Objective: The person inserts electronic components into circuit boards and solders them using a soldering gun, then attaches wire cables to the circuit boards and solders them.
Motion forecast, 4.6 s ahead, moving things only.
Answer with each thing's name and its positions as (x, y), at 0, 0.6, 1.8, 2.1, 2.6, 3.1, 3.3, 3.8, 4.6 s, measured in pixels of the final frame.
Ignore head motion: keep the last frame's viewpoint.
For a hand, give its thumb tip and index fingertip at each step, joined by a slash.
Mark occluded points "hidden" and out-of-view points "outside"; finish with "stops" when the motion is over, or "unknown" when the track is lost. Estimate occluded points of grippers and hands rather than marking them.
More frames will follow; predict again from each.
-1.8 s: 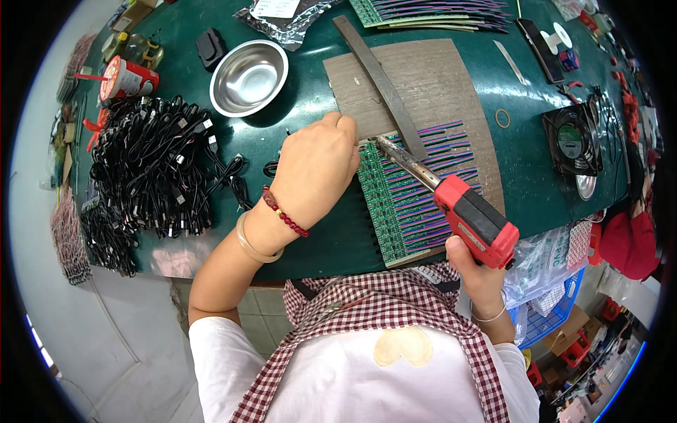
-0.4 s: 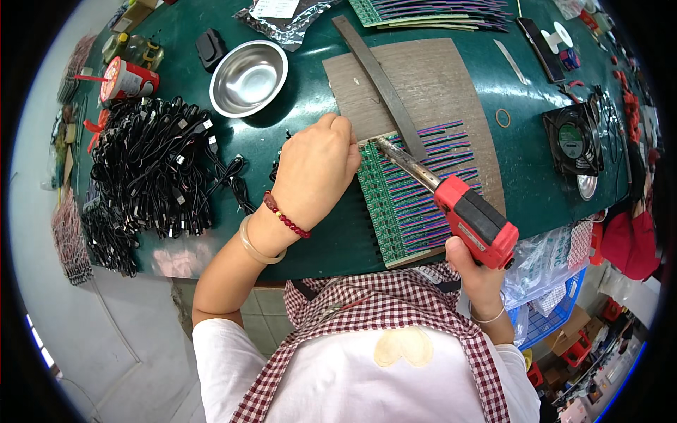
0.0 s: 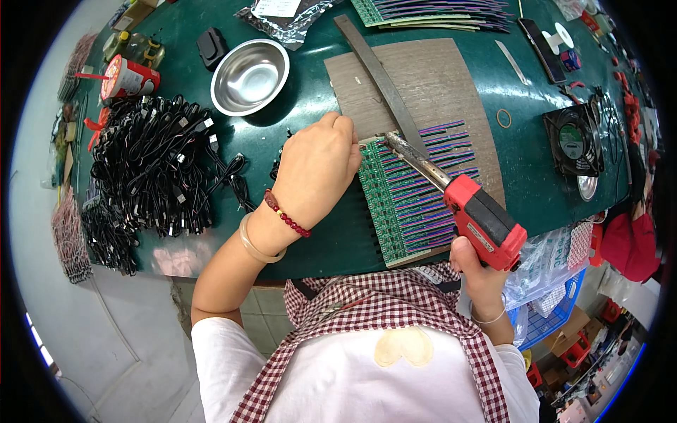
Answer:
red soldering gun: (475, 211) (482, 213) (607, 284) (602, 233) (503, 191) (501, 195) (491, 186) (488, 191) (473, 213)
black bundled USB cable: (275, 169) hidden (339, 214) (340, 225) (398, 228) (392, 245) (390, 236) (378, 230) (275, 173)
left hand: (350, 145)/(344, 141) (347, 137)/(342, 134) (370, 157)/(366, 166) (373, 171)/(371, 175) (411, 224)/(412, 225) (421, 229)/(407, 235) (412, 226)/(405, 232) (395, 224)/(390, 223) (348, 146)/(342, 143)
right hand: (448, 246)/(456, 229) (456, 245)/(461, 224) (596, 282)/(599, 259) (592, 222)/(590, 219) (453, 230)/(457, 215) (451, 219)/(457, 205) (432, 231)/(437, 218) (436, 231)/(443, 210) (451, 242)/(458, 227)

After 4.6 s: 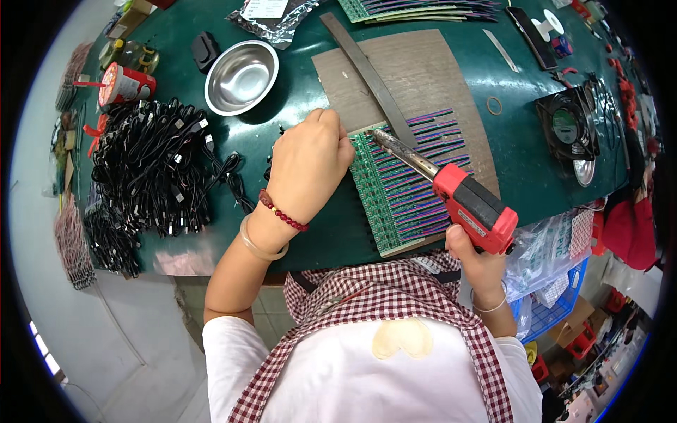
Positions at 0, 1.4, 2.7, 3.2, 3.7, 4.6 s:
red soldering gun: (465, 201) (465, 206) (489, 205) (506, 198) (469, 185) (455, 183)
black bundled USB cable: (269, 169) (266, 164) (302, 174) stops
black bundled USB cable: (237, 189) (237, 189) (237, 189) (239, 212) (332, 232) (363, 237)
left hand: (339, 139)/(332, 137) (340, 140)/(336, 136) (312, 153)/(295, 142) (237, 228)/(243, 218) (343, 230)/(334, 227) (388, 232)/(379, 231)
right hand: (445, 231)/(451, 216) (444, 236)/(449, 223) (470, 230)/(472, 216) (483, 223)/(481, 202) (419, 234)/(423, 208) (407, 237)/(412, 221)

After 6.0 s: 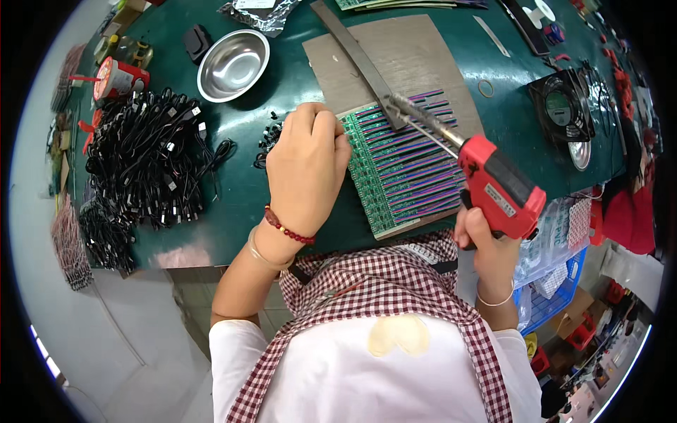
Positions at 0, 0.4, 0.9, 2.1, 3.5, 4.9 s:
red soldering gun: (494, 180) (456, 191) (460, 192) (451, 204) (484, 194) (470, 176)
black bundled USB cable: (221, 153) (221, 153) (221, 153) (221, 153) (221, 153) (318, 211)
left hand: (336, 137)/(333, 130) (336, 128)/(333, 122) (337, 130)/(335, 123) (338, 129)/(335, 124) (336, 134)/(334, 121) (341, 208)/(326, 208)
right hand: (466, 209)/(467, 192) (434, 221)/(441, 207) (436, 222)/(444, 208) (431, 231)/(440, 217) (457, 220)/(460, 207) (422, 222)/(430, 190)

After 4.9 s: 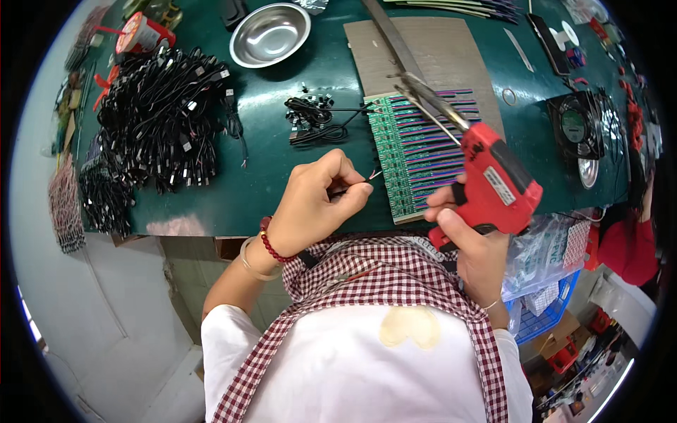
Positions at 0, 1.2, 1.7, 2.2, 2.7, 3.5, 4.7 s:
red soldering gun: (493, 171) (465, 139) (486, 193) (475, 195) (483, 202) (488, 205) (515, 190)
black bundled USB cable: (338, 189) (373, 182) hidden hidden hidden hidden (297, 121)
black bundled USB cable: (233, 119) (233, 119) (233, 119) (233, 119) (233, 119) (233, 119) (345, 139)
left hand: (363, 189)/(348, 187) (386, 175)/(384, 170) (365, 116)/(361, 112) (367, 117)/(363, 112) (367, 118)/(363, 114) (367, 120)/(365, 116) (359, 140)/(358, 134)
right hand: (444, 209)/(453, 181) (432, 183)/(437, 171) (463, 217)/(470, 199) (456, 216)/(464, 204) (459, 224)/(467, 209) (464, 224)/(466, 221) (484, 213)/(486, 192)

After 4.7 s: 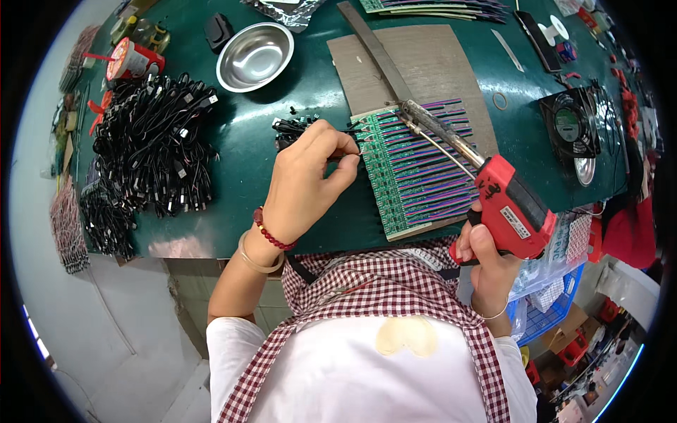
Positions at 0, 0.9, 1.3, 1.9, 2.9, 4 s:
red soldering gun: (508, 201) (473, 218) (467, 222) (472, 227) (470, 235) (517, 209)
black bundled USB cable: (334, 161) hidden hidden hidden hidden (300, 152)
left hand: (349, 160)/(348, 155) (365, 150)/(364, 143) (365, 148)/(361, 143) (362, 146)/(360, 141) (363, 146)/(363, 140) (232, 137)/(226, 148)
right hand: (476, 226)/(478, 204) (448, 242)/(457, 226) (444, 243)/(452, 230) (447, 249)/(456, 234) (444, 252)/(457, 233) (489, 227)/(494, 207)

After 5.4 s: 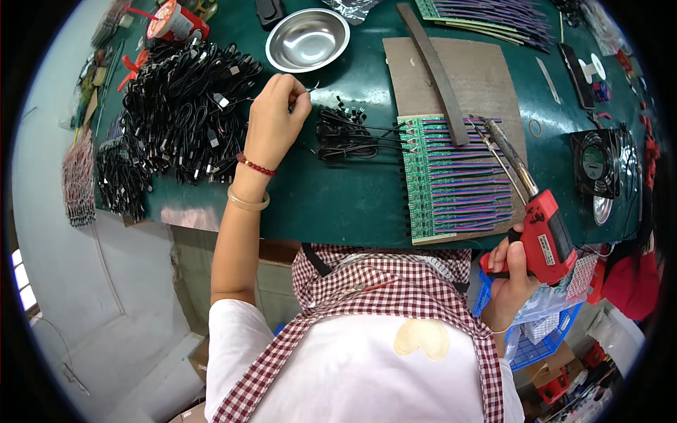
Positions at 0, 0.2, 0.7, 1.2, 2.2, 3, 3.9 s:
red soldering gun: (544, 231) (545, 221) (501, 210) (501, 194) (497, 243) (482, 251) (486, 255)
black bundled USB cable: (293, 104) (329, 150) (410, 229) (423, 229) hidden hidden hidden
left hand: (305, 97)/(301, 95) (349, 143)/(343, 141) (427, 230)/(429, 219) (424, 219)/(429, 215) (402, 156)/(399, 151) (404, 155)/(401, 151) (404, 161)/(403, 155)
right hand: (514, 243)/(521, 222) (493, 239)/(509, 211) (449, 231)/(452, 221) (461, 220)/(465, 208) (472, 260)/(480, 245) (462, 264)/(478, 245) (459, 272)/(470, 254)

